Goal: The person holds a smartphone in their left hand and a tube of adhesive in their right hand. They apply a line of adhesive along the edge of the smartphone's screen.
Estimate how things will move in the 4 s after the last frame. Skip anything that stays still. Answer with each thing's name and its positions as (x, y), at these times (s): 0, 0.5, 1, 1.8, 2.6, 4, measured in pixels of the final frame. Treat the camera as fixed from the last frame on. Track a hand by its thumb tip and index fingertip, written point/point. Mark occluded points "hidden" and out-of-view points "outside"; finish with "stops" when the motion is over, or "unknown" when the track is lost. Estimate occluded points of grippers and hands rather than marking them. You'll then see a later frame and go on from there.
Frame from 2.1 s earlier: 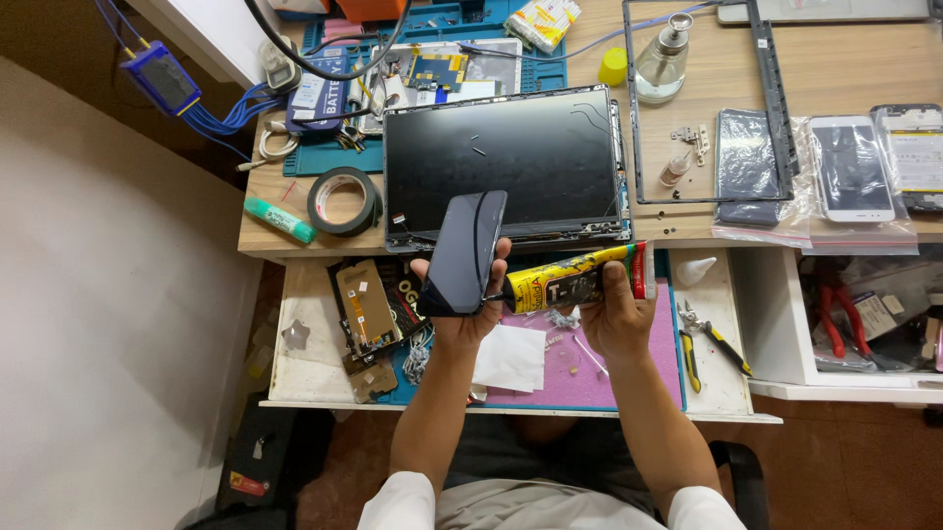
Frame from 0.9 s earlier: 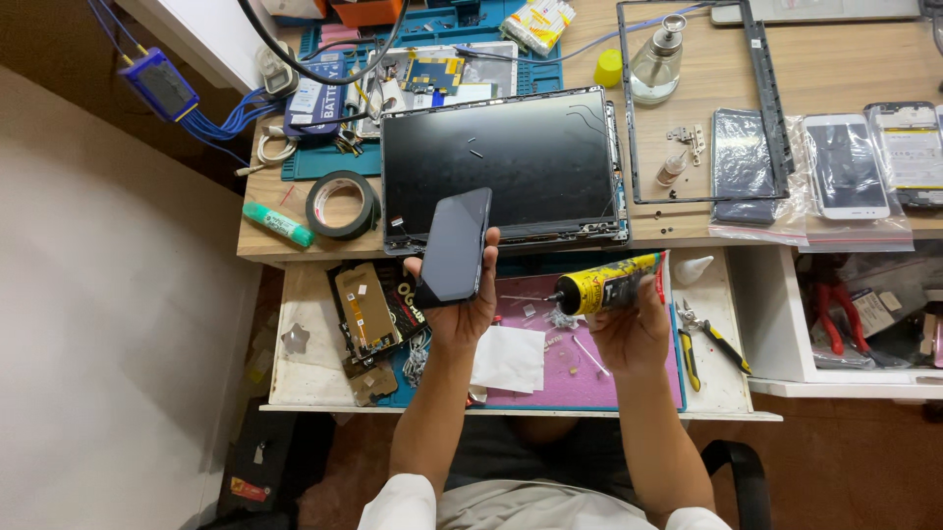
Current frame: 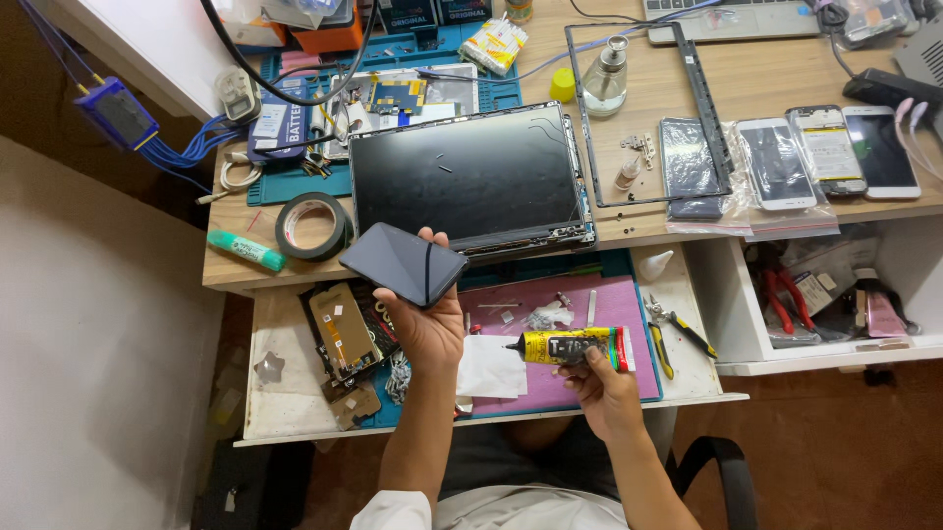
black smartphone: (404, 265) (389, 273) (408, 291) (428, 307) (442, 312) (447, 307)
yellow adhesive tube: (572, 347) (578, 347) (562, 353) (616, 379) (566, 327) (551, 320)
left hand: (380, 297)/(399, 241) (368, 305)/(379, 253) (362, 308)/(412, 262) (375, 316)/(471, 292) (392, 312)/(471, 296) (400, 308)/(477, 293)
right hand: (592, 352)/(574, 349) (597, 334)/(596, 336) (575, 333)/(584, 322) (693, 369)/(627, 339) (623, 298)/(552, 284) (598, 303)/(561, 291)

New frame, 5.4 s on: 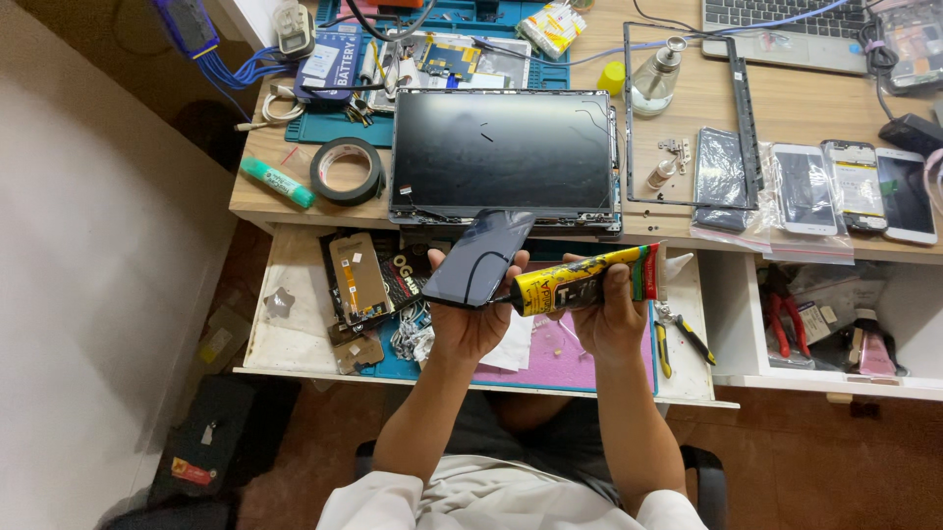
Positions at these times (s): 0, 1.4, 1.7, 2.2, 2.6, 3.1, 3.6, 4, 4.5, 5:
right hand: (621, 271)/(596, 257) (612, 269)/(611, 256) (617, 275)/(605, 261) (600, 277)/(598, 261) stops

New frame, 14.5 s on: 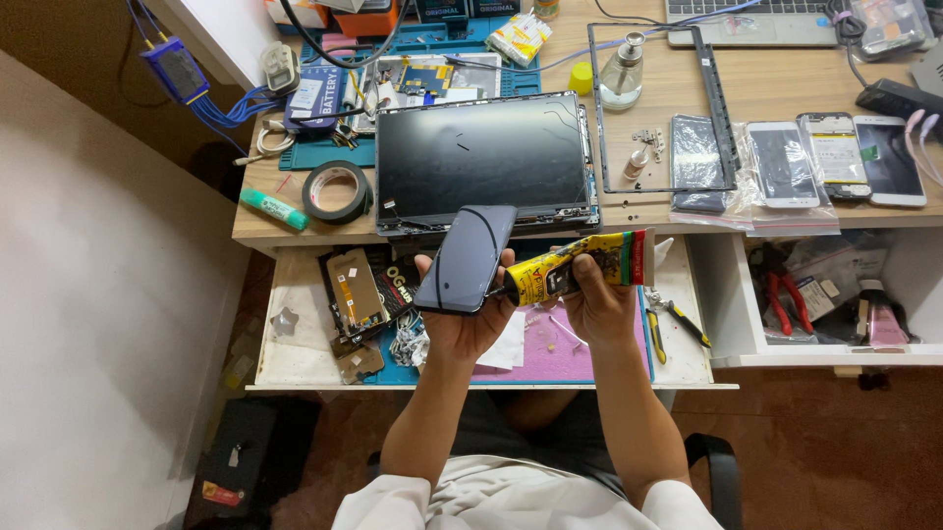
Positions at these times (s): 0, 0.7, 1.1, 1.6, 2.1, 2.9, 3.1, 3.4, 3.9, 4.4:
yellow adhesive tube: (575, 269) (575, 270) (575, 271) (576, 270) (577, 271) (577, 282) (579, 285) (577, 285) (580, 285) (585, 307)
right hand: (578, 262)/(582, 243) (581, 260)/(585, 242) (579, 260)/(588, 244) (582, 260)/(589, 243) (587, 261)/(590, 247) (585, 272)/(589, 259) (591, 274)/(593, 262) (583, 277)/(590, 263) (585, 278)/(592, 262) (594, 304)/(581, 281)

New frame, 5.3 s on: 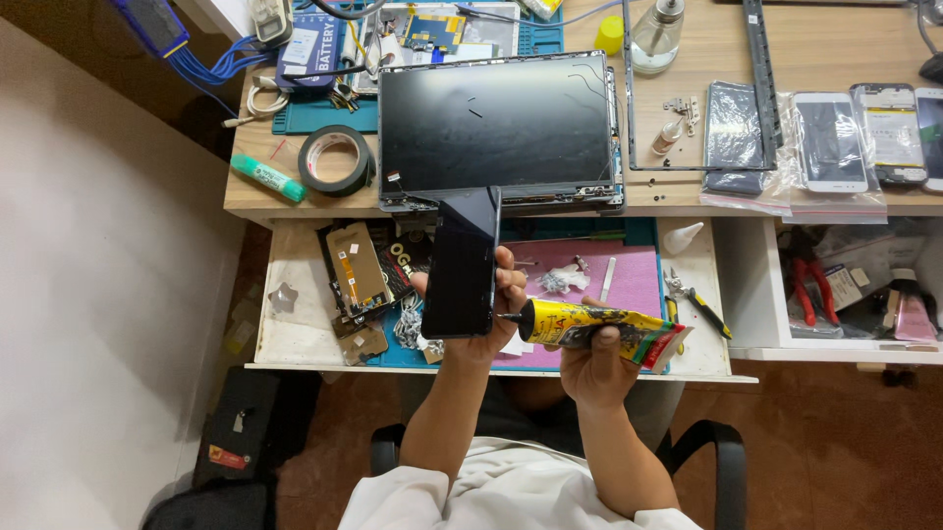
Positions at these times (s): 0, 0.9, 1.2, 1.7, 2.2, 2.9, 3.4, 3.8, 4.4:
yellow adhesive tube: (598, 328) (597, 326) (597, 324) (599, 326) (603, 324) (608, 326) (601, 298) (600, 305) (650, 345)
right hand: (610, 328)/(610, 310) (606, 320)/(612, 310) (601, 315)/(606, 312) (603, 312)/(603, 316) (605, 312)/(612, 307) (614, 317)/(625, 303) (620, 299)/(600, 290) (613, 305)/(593, 302) (649, 347)/(656, 331)

